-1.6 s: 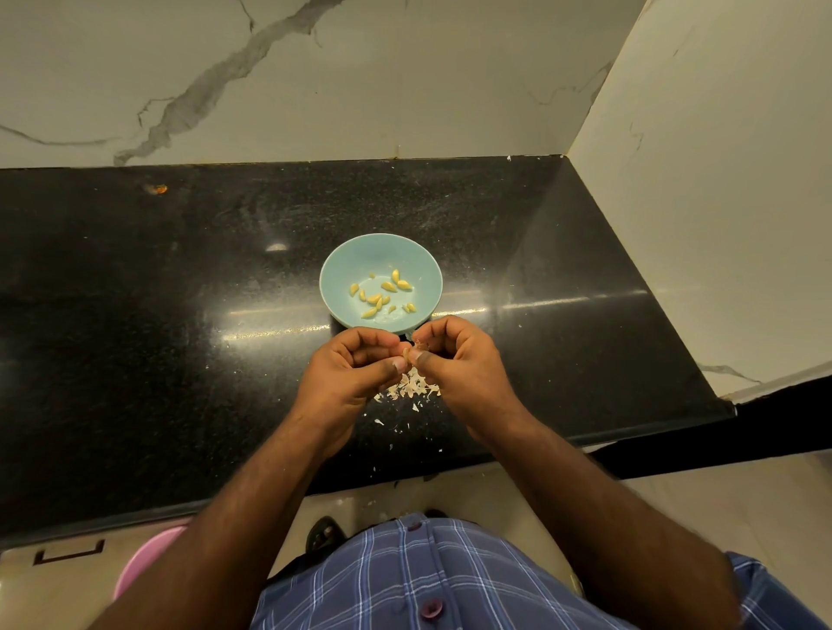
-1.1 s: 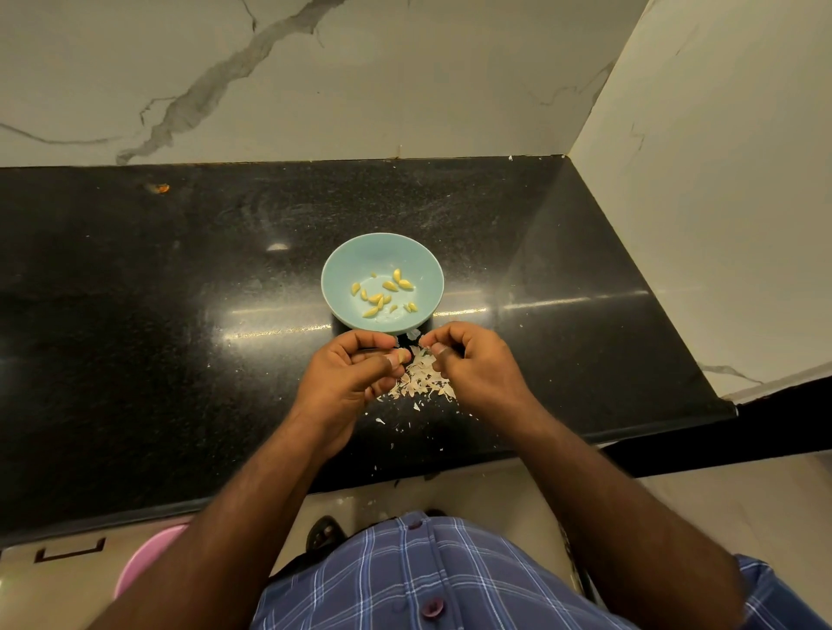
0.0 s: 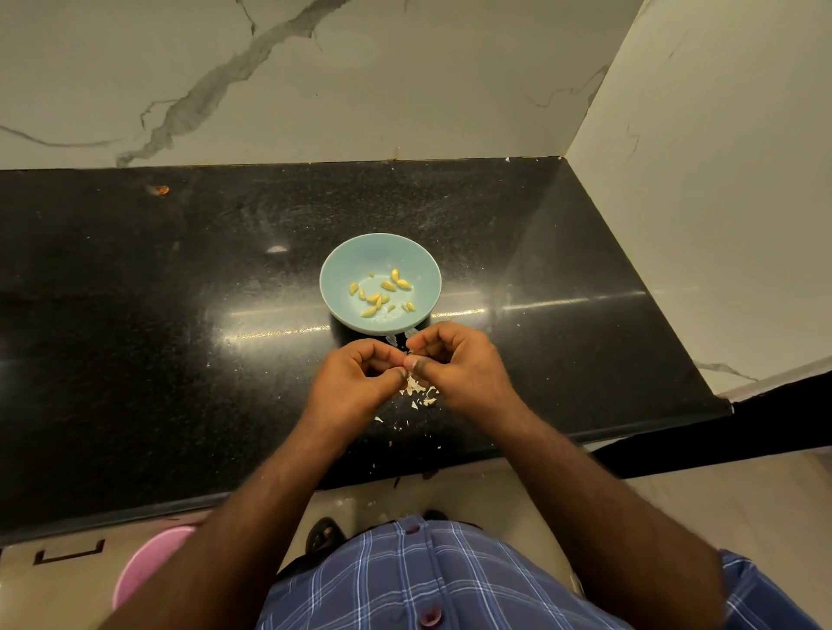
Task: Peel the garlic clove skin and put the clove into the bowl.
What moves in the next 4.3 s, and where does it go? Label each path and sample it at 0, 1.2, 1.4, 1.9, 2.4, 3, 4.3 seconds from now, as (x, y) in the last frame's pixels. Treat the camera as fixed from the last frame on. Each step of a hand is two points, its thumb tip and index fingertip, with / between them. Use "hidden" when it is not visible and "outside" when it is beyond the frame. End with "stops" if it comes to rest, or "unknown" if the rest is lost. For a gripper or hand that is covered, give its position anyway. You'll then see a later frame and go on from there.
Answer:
small garlic clove: (406, 364) (401, 363) (404, 363) (406, 360) (407, 367) (409, 360) (405, 340)
left hand: (405, 373)/(406, 361) (397, 363)/(394, 359) (404, 367)/(398, 353) (407, 364)/(403, 356) (405, 376)/(407, 362) (401, 361)/(392, 342) (397, 344)/(391, 334)
right hand: (407, 360)/(408, 346) (407, 362)/(411, 340) (409, 362)/(415, 340) (411, 359)/(413, 345) (409, 374)/(415, 350) (414, 366)/(413, 347) (419, 334)/(419, 340)

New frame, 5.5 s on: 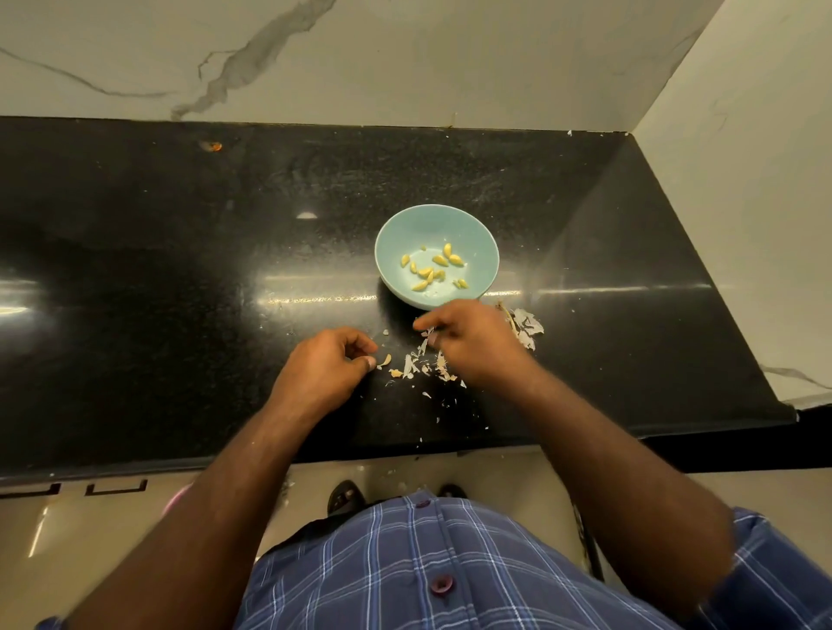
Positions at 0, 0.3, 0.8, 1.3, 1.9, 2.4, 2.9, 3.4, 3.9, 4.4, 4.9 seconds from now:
small garlic clove: (397, 373) (407, 361) (426, 342) (464, 324) (478, 329) (475, 322) (474, 317) (470, 318) stops
left hand: (374, 356)/(378, 349) (370, 351)/(375, 346) (416, 349)/(421, 341) (466, 330)/(463, 319) (473, 334)/(473, 322) (465, 320)/(469, 321) (466, 323)/(469, 315) (464, 320)/(471, 314) (460, 317)/(469, 311) (459, 314)/(469, 315) (454, 316)/(461, 317)
right hand: (423, 339)/(415, 329) (385, 373)/(398, 365) (437, 327)/(430, 338) (467, 320)/(461, 321) (483, 332)/(484, 320) (480, 324)/(480, 315) (480, 315)/(481, 295) (478, 314)/(480, 294) (478, 311)/(483, 298) (474, 311)/(481, 302) (474, 312)/(469, 304)

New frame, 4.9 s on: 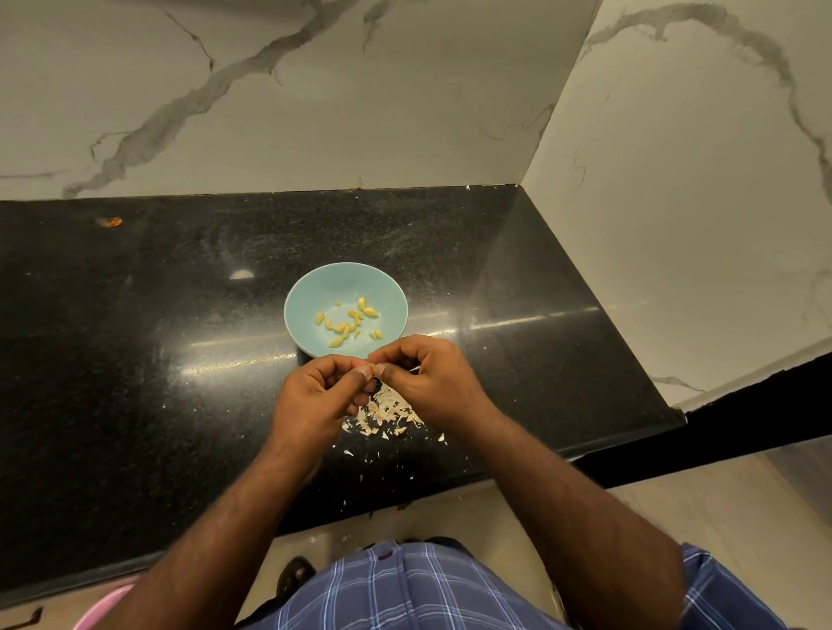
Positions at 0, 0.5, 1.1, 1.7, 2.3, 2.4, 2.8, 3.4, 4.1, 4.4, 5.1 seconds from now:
left hand: (362, 370)/(370, 370) (369, 375)/(378, 386) (370, 375)/(369, 373) (372, 374)/(371, 372) (368, 378)/(371, 379) (365, 376)/(368, 378) (372, 379)/(370, 379) (362, 372)/(367, 376) (367, 369)/(368, 360) stops
right hand: (379, 364)/(375, 357) (380, 374)/(372, 362) (372, 378)/(370, 371) (373, 373)/(367, 370) (372, 378)/(372, 373) (373, 379)/(370, 374) (379, 378)/(374, 379) (370, 370)/(374, 379) (372, 373)/(371, 373) (378, 380)/(377, 376) (380, 360)/(377, 369)

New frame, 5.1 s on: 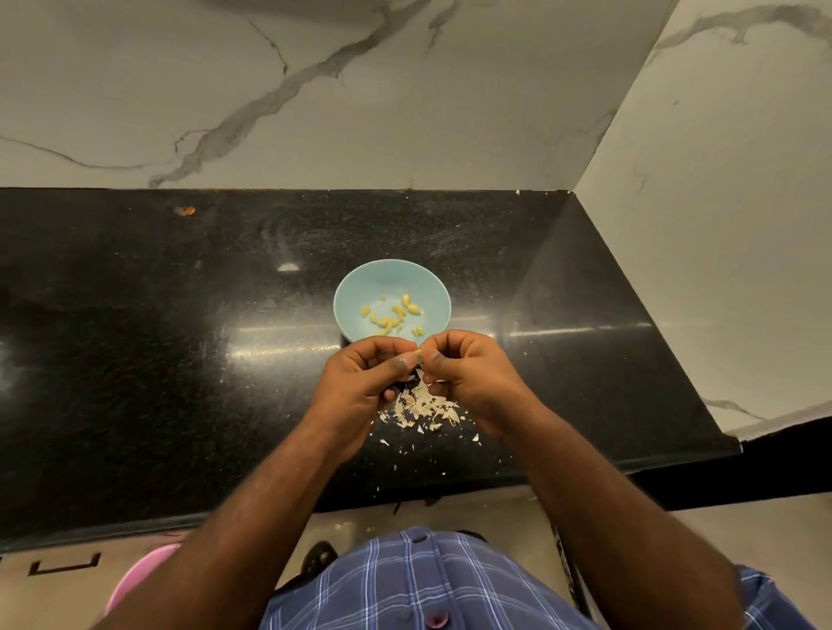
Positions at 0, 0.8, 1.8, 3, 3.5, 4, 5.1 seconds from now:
small garlic clove: (419, 353) (414, 359) (411, 358) (413, 368) (409, 366) (402, 364) (413, 316)
left hand: (412, 359)/(415, 353) (414, 363)/(403, 350) (408, 362)/(398, 349) (408, 373)/(394, 352) (403, 374)/(390, 349) (393, 369)/(388, 360) (350, 412)/(348, 402)
right hand: (422, 355)/(420, 362) (416, 364)/(412, 349) (417, 357)/(424, 339) (419, 369)/(430, 347) (428, 376)/(435, 353) (410, 369)/(404, 353) (429, 326)/(408, 316)

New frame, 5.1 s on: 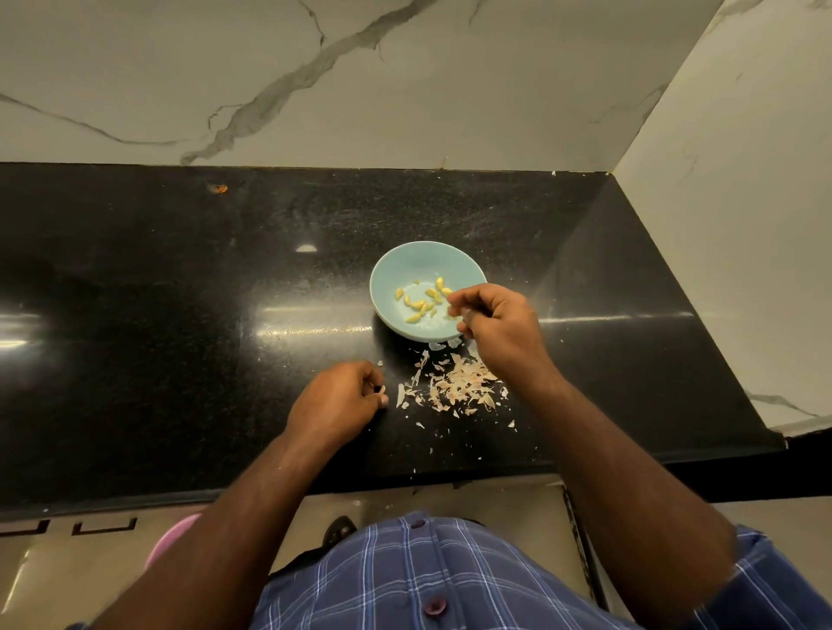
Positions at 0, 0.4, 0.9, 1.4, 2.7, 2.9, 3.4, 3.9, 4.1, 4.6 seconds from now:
small garlic clove: (451, 300) (448, 319) stops
small garlic clove: (382, 391) (395, 371) (432, 374) (441, 371) (447, 365) (449, 365) (451, 352) stops
left hand: (386, 395)/(383, 385) (392, 370)/(392, 375) (430, 378)/(429, 367) (437, 377)/(428, 357) (443, 369)/(451, 353) (445, 367)/(455, 352) (443, 357)/(448, 351) stops
right hand: (470, 310)/(449, 300) (438, 369)/(432, 356) (438, 375)/(436, 376) (450, 374)/(443, 368) (454, 361)/(451, 350) (449, 362)/(455, 353) (451, 352)/(460, 345) (456, 350)/(462, 328) stops

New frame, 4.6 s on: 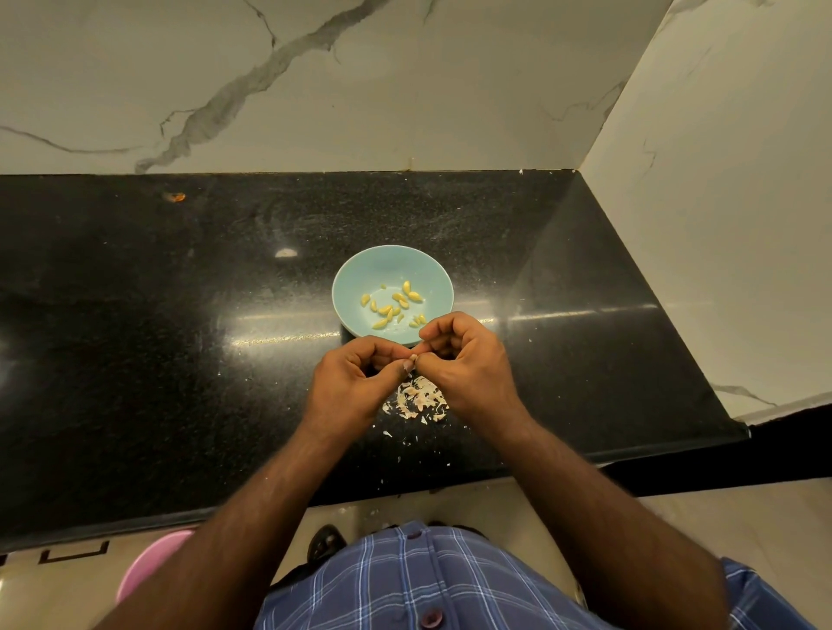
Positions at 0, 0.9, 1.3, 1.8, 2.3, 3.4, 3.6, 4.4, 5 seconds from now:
right hand: (413, 359)/(423, 338) (418, 355)/(425, 339) (423, 364)/(419, 345) (415, 359)/(414, 350) (420, 354)/(418, 340) (426, 359)/(417, 350) (431, 353)/(416, 348) (424, 357)/(417, 351) (415, 371)/(418, 374)

